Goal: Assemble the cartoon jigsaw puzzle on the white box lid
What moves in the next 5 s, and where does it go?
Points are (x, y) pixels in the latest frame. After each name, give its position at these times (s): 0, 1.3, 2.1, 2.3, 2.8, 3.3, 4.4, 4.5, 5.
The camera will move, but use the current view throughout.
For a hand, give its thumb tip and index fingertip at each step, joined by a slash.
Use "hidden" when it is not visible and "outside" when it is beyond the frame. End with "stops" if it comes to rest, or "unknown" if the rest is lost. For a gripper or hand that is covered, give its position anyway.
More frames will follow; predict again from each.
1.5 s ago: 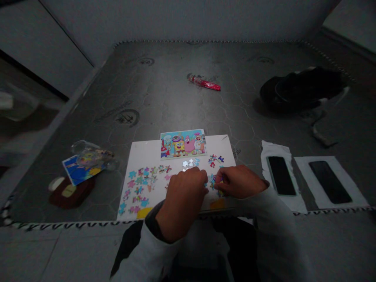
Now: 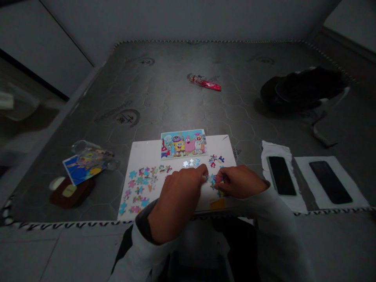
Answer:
teal puzzle piece: hidden (207, 173) (203, 173) (202, 174) (205, 180) stops
left hand: (200, 179)/(203, 178) (204, 168)/(208, 165) (196, 169)/(204, 168) (192, 172)/(200, 170) (201, 175)/(195, 180) (198, 181)/(195, 186) (203, 187)/(201, 180) (204, 187)/(204, 177) (203, 187)/(200, 180)

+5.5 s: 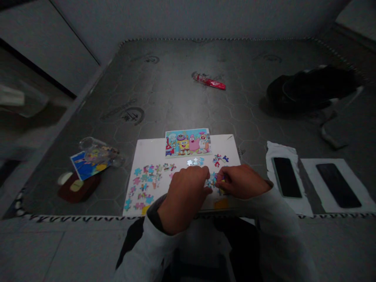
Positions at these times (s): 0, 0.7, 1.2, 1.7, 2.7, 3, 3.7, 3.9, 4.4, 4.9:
teal puzzle piece: (209, 183) (211, 181) (209, 178) (211, 180) (189, 169) hidden hidden hidden hidden hidden
left hand: (208, 190)/(205, 179) (209, 187)/(208, 178) (209, 182)/(208, 176) (209, 179)/(206, 179) (186, 172)/(183, 169) (195, 181)/(192, 181) (205, 184)/(204, 188) (205, 183)/(204, 189) (206, 188)/(203, 191) (201, 182)/(197, 186)

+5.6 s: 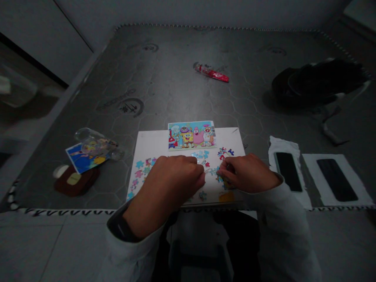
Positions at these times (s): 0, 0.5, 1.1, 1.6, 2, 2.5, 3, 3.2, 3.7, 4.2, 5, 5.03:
pink and blue puzzle piece: (224, 164) (222, 161) (221, 167) (218, 166) (218, 165) (215, 165) (215, 166) stops
left hand: (201, 172)/(193, 177) (208, 171)/(202, 173) (202, 168)/(204, 166) (202, 165)/(200, 165) (201, 167)/(197, 169) (202, 166)/(198, 170) (198, 166)/(198, 168) (198, 166)/(199, 168) (199, 168)/(200, 165) (200, 168)/(203, 166) (204, 171)/(197, 169) (204, 172)/(197, 169)
right hand: (220, 169)/(223, 172) (220, 161)/(220, 171) (221, 167)/(217, 173) (218, 168)/(215, 173) (219, 165)/(216, 169) (219, 167)/(213, 161) (218, 169)/(214, 163) (216, 172)/(216, 166) (213, 173)/(216, 166) (213, 172)/(215, 166) (218, 168)/(214, 163) (218, 167)/(214, 163)

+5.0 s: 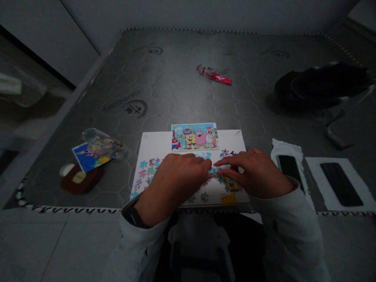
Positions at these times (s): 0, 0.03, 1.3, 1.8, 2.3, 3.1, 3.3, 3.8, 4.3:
light blue puzzle piece: (212, 170) (212, 170) (213, 169) (214, 169) (214, 168) hidden hidden hidden (212, 162)
left hand: (207, 173)/(200, 171) (207, 173)/(200, 171) (202, 171)/(206, 168) (207, 171)/(207, 167) (210, 170)/(208, 166) (210, 165)/(208, 162) (209, 166)/(208, 162) (208, 166)/(206, 162) (208, 164)/(205, 160)

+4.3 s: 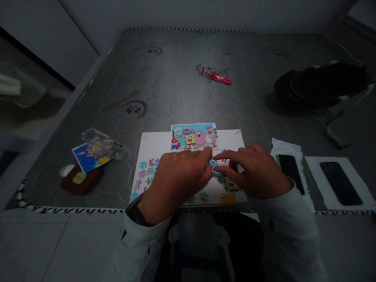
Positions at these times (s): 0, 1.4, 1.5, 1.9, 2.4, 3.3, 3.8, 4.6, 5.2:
right hand: (217, 167)/(215, 158) (218, 165)/(219, 159) (217, 166)/(219, 160) (216, 166)/(219, 160) (216, 167)/(219, 161) (216, 167)/(218, 162) (216, 167)/(218, 161) (215, 165)/(217, 159) (217, 159)/(218, 157)

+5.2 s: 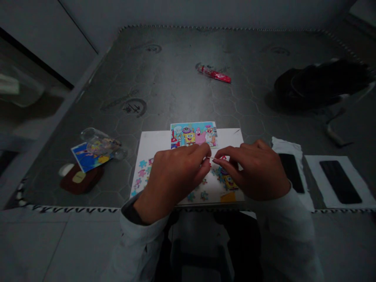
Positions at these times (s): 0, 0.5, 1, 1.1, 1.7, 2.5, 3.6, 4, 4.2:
left hand: (206, 159)/(203, 157) (208, 156)/(212, 147) (206, 161)/(206, 154) (206, 162)/(206, 155) (201, 162)/(201, 156) (202, 162)/(202, 156) (206, 168)/(203, 163) (208, 169)/(201, 165) (207, 170)/(201, 165)
right hand: (217, 157)/(218, 156) (218, 156)/(220, 154) (211, 163)/(216, 155) (211, 164)/(216, 156) (206, 165)/(211, 157) (207, 165)/(215, 159) (215, 166)/(218, 160) stops

